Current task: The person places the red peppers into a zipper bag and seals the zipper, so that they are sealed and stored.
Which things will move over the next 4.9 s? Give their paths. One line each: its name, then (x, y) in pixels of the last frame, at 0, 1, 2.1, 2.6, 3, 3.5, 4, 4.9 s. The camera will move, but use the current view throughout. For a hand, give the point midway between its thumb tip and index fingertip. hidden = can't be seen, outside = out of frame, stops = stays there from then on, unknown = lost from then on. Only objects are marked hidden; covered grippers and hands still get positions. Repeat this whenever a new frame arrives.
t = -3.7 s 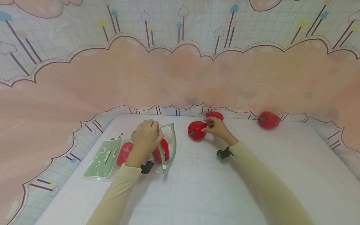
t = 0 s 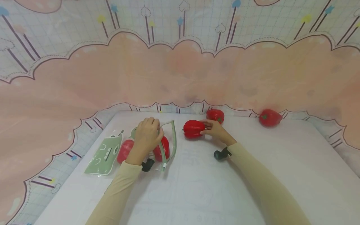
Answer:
red bell pepper: (193, 129) (191, 134) (181, 143) (175, 143) (173, 139) (171, 136) (169, 136) (167, 138)
right hand: (196, 127) (194, 131) (184, 139) (178, 139) (176, 135) (173, 133) (171, 133) (168, 134)

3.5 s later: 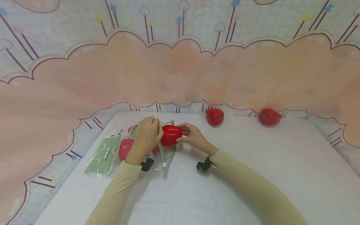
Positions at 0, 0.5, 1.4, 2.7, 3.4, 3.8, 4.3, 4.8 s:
red bell pepper: (170, 136) (169, 136) (166, 137) (161, 138) stops
right hand: (173, 133) (171, 133) (168, 134) (163, 134) (167, 135) (172, 132) (183, 126) (201, 116)

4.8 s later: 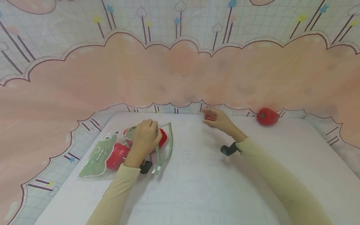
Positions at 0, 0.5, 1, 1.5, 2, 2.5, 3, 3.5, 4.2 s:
red bell pepper: (211, 116) (213, 118) (213, 117) (213, 117) (213, 118) (211, 119) (209, 120) (208, 121) (205, 123)
right hand: (199, 116) (210, 112) (214, 112) (215, 112) (214, 113) (215, 115) (214, 118) (213, 118) (210, 118)

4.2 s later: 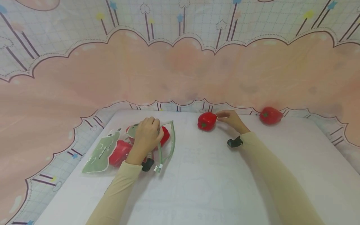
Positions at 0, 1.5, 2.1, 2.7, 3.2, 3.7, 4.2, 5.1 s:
red bell pepper: (207, 121) (204, 123) (204, 124) (202, 124) (200, 124) (199, 126) (200, 124) (188, 128)
right hand: (213, 117) (208, 120) (207, 121) (203, 122) (202, 122) (200, 124) (202, 123) (190, 127)

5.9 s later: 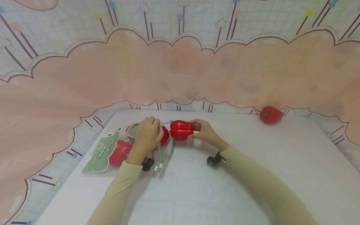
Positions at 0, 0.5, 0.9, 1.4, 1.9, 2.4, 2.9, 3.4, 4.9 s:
red bell pepper: (182, 130) (180, 131) (176, 134) (173, 133) (172, 132) (171, 131) (169, 132) (167, 134) (165, 139)
right hand: (183, 130) (182, 131) (178, 133) (174, 132) (173, 130) (173, 129) (171, 130) (169, 130) (169, 135)

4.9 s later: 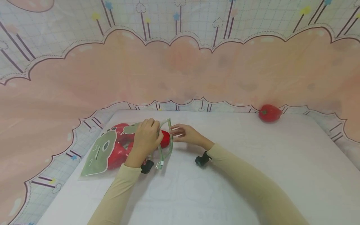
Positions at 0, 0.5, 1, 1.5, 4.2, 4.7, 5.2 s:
right hand: (168, 135) (174, 131) (189, 123) (207, 119) unknown

